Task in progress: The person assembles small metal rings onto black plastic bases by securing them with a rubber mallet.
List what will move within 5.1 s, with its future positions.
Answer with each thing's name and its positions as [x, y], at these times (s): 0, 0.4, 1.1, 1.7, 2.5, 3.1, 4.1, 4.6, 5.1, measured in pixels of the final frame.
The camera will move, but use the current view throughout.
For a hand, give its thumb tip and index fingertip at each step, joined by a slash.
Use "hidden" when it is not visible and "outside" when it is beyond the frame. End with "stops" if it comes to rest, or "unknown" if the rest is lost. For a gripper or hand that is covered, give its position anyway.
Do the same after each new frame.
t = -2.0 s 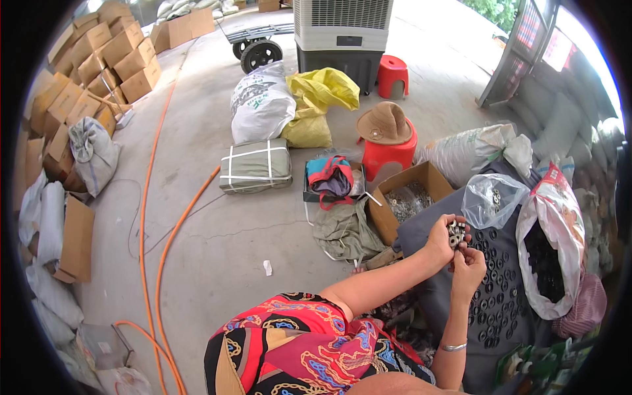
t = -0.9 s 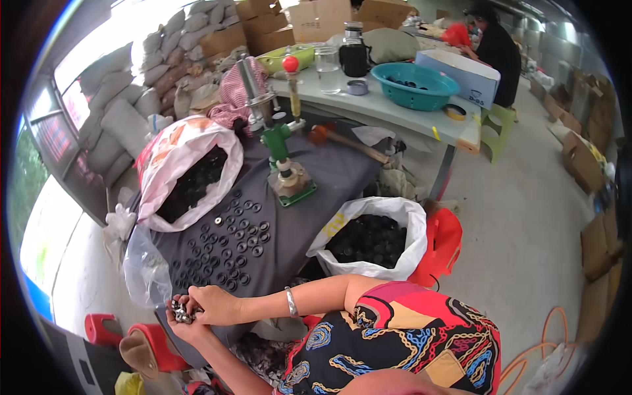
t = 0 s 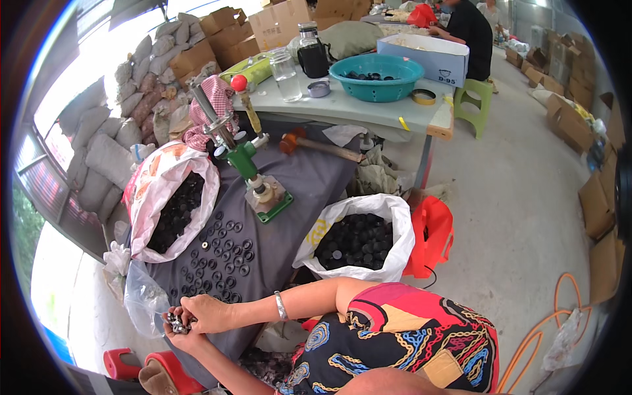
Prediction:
handful of metal rings: [177, 323] [179, 320] [185, 338] [199, 350] [210, 356] stops
small metal ring: hidden hidden hidden hidden [198, 300] [198, 281] [192, 292] stops
left hand: [164, 321]/[162, 309] [164, 320]/[166, 310] [169, 330]/[173, 324] [184, 353]/[184, 344] [197, 358]/[195, 350] [199, 356]/[198, 347] [195, 348]/[198, 342] stops
right hand: [195, 324]/[191, 312] [193, 322]/[190, 310] [201, 334]/[198, 330] [213, 346]/[214, 343] [198, 304]/[193, 300] [198, 285]/[195, 281] [204, 347]/[203, 344] stops

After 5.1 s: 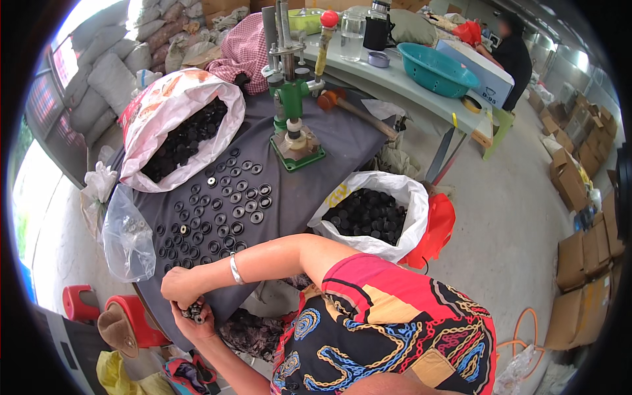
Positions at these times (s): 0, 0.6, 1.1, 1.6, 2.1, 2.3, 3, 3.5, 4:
small metal ring: hidden [167, 234] [197, 220] stops
small metal ring: hidden hidden hidden hidden hidden hidden [183, 266] [188, 207] [187, 209]
right hand: [188, 302]/[182, 298] [178, 243]/[173, 236] [199, 216]/[194, 212] [200, 216]/[199, 212] [190, 294]/[191, 291] [192, 293]/[193, 290] [183, 264]/[178, 261] [189, 209]/[185, 205] [188, 211]/[184, 207]

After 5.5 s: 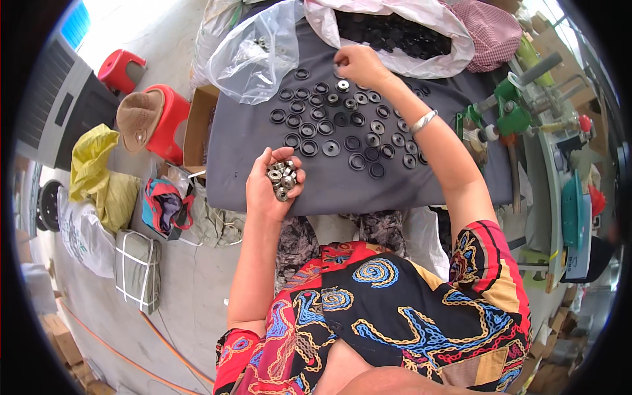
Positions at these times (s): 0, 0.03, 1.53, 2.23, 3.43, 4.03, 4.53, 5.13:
handful of metal rings: [282, 179] [283, 178] hidden [265, 167] [284, 173] [275, 165] [289, 166] [283, 173]
left hand: [267, 149]/[288, 151] [267, 150]/[289, 151] [254, 140]/[274, 137] [258, 149]/[274, 149] [267, 148]/[286, 149] [261, 144]/[280, 146] [273, 150]/[292, 151] [267, 148]/[286, 148]
right hand: [334, 71]/[332, 65] [337, 71]/[335, 64] [279, 185]/[278, 171] [283, 184]/[280, 175] [337, 148]/[334, 138] [312, 168]/[308, 155] [295, 195]/[288, 189] [371, 122]/[366, 109]

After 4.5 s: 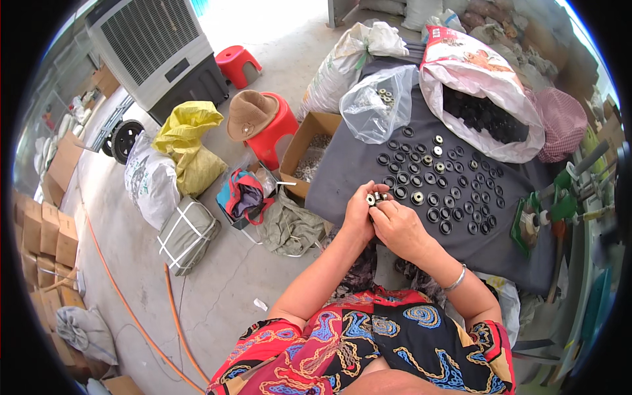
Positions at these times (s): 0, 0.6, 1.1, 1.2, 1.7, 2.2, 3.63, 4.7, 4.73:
handful of metal rings: [376, 198] [370, 202] [371, 202] [371, 202] [371, 202] [361, 197] [392, 204] [378, 212] [383, 214]
small metal ring: hidden [450, 178] [426, 172] stops
small metal ring: hidden hidden hidden hidden hidden hidden [415, 189] [452, 182] [452, 182]
left hand: [368, 181]/[383, 187] [364, 177]/[379, 183] [363, 178]/[380, 183] [363, 177]/[379, 183] [358, 174]/[381, 183] [358, 175]/[378, 177] [381, 178]/[400, 186] [379, 192]/[391, 195] [383, 194]/[393, 196]
right hand: [377, 220]/[374, 213] [449, 181]/[448, 170] [429, 175]/[427, 168] [428, 174]/[427, 167] [390, 192]/[386, 183] [373, 197]/[375, 190] [402, 219]/[397, 205] [424, 220]/[422, 210] [435, 216]/[433, 207]

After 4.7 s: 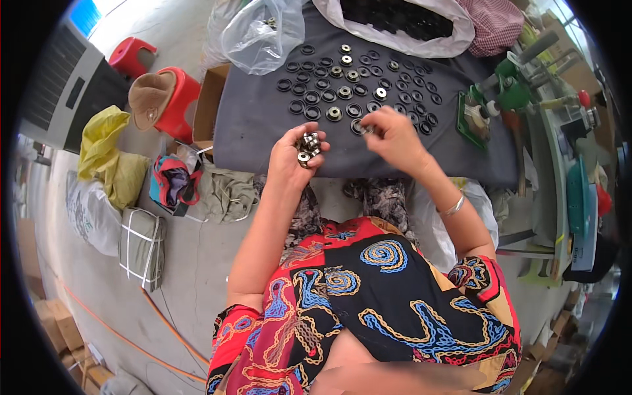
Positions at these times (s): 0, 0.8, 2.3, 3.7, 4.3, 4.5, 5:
handful of metal rings: [308, 147] [314, 153] [302, 145] [320, 150] stops
small metal ring: [368, 129] [404, 110] [378, 109] stops
small metal ring: hidden hidden hidden [343, 127] [404, 113] [409, 90] [379, 73]
left hand: [301, 125]/[314, 124] [310, 131]/[319, 127] [303, 118]/[313, 124] [321, 122]/[332, 128] [325, 128]/[334, 125] [323, 128]/[333, 125] [329, 134]/[338, 127]
right hand: [367, 135]/[363, 125] [402, 114]/[400, 103] [314, 126]/[307, 124] [347, 131]/[344, 120] [401, 118]/[400, 109] [406, 95]/[405, 87] [382, 74]/[380, 68]

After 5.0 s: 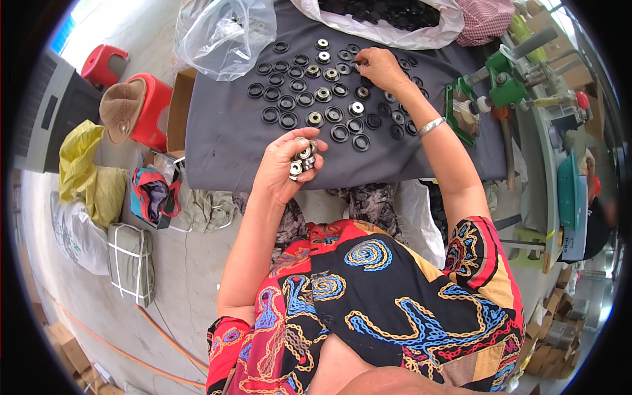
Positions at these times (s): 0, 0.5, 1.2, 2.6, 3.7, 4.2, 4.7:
handful of metal rings: [302, 160] [305, 158] [300, 159] [303, 159] [309, 152] [320, 147] [306, 154]
small metal ring: hidden hidden hidden [346, 65] hidden [324, 125] [363, 51]
left hand: [305, 141]/[314, 131] [298, 134]/[317, 129] [290, 124]/[308, 132] [301, 130]/[318, 133] [286, 109]/[312, 126] [310, 116]/[329, 127] [299, 124]/[318, 129]
right hand: [361, 66]/[358, 59] [366, 66]/[364, 62] [308, 140]/[304, 138] [350, 69]/[347, 61] [301, 145]/[297, 136] [321, 129]/[314, 120] [361, 57]/[358, 48]

